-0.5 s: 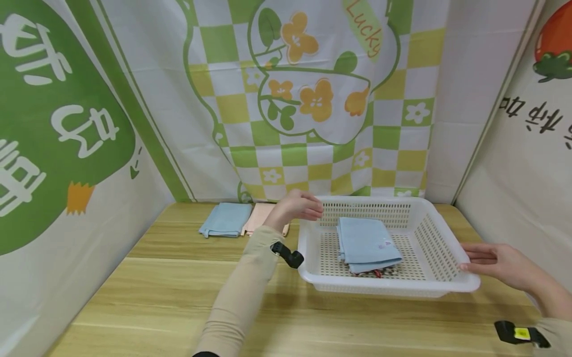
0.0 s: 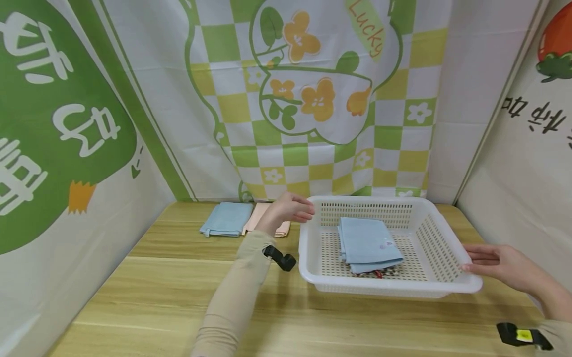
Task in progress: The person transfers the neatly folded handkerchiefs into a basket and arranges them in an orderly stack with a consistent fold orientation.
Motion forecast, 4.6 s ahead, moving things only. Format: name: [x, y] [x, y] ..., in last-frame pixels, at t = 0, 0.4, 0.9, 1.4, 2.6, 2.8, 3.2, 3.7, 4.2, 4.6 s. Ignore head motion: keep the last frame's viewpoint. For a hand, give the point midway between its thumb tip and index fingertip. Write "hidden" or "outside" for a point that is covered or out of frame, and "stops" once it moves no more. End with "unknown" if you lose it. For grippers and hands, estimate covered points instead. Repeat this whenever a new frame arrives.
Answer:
left hand: [305, 206] [298, 205] [289, 206] [278, 206] [250, 208] [245, 208] [237, 208] [227, 209] [217, 212] [213, 213]

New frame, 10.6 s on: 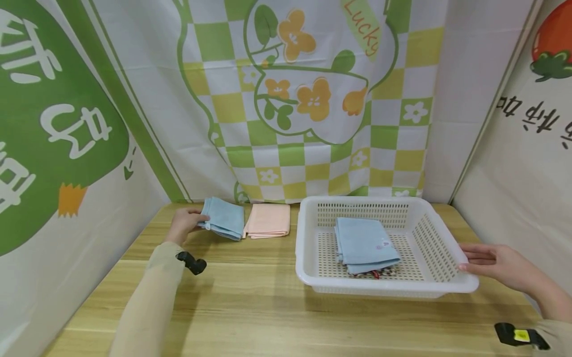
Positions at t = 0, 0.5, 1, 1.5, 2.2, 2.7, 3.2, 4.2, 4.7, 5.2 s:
folded light blue handkerchief: [223, 217] [222, 216] [220, 215] [219, 213] [226, 212] [231, 211] [236, 209] [247, 205] [254, 202] [262, 199]
left hand: [202, 213] [202, 211] [201, 210] [200, 209] [206, 207] [212, 205] [217, 204] [229, 200] [235, 198] [243, 197]

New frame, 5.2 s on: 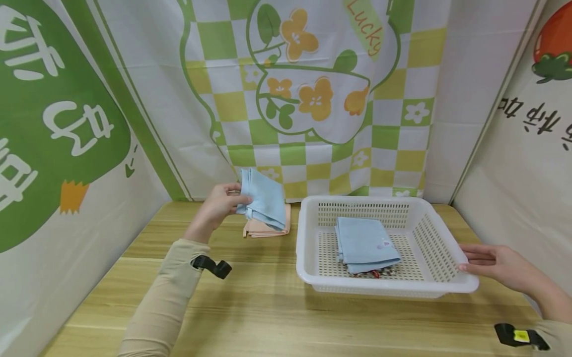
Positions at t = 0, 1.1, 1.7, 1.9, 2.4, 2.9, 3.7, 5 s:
folded light blue handkerchief: [264, 198] [285, 197] [298, 199] [302, 200] [311, 202] [316, 205] [329, 208] [351, 216]
left hand: [244, 196] [266, 196] [279, 198] [282, 199] [292, 201] [297, 202] [308, 204] [329, 210]

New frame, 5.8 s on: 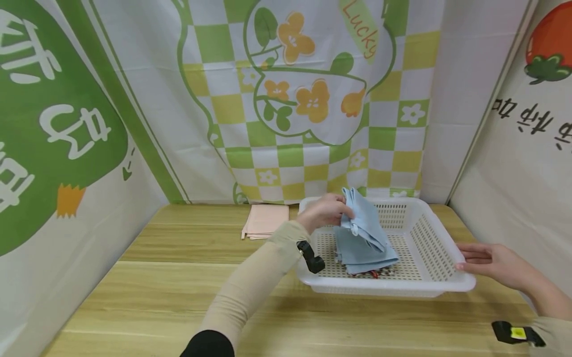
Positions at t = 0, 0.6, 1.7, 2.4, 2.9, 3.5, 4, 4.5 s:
folded light blue handkerchief: [364, 219] [375, 222] [371, 230] [370, 233] [369, 234] [366, 238] stops
left hand: [338, 211] [350, 214] [348, 226] [345, 229] [342, 230] [335, 227] [332, 221] [331, 218]

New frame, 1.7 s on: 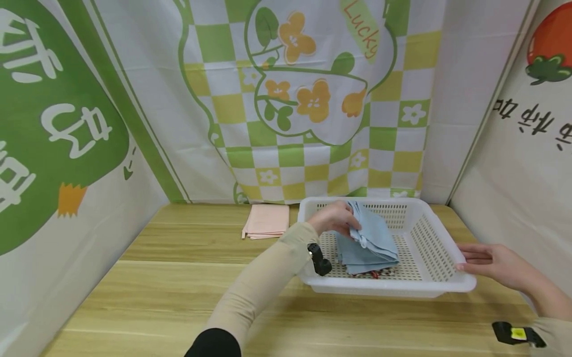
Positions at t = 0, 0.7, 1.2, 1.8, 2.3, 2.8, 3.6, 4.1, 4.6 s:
left hand: [349, 226] [345, 229] [342, 230] [335, 227] [332, 221] [331, 218] [314, 211] [304, 209] [294, 210]

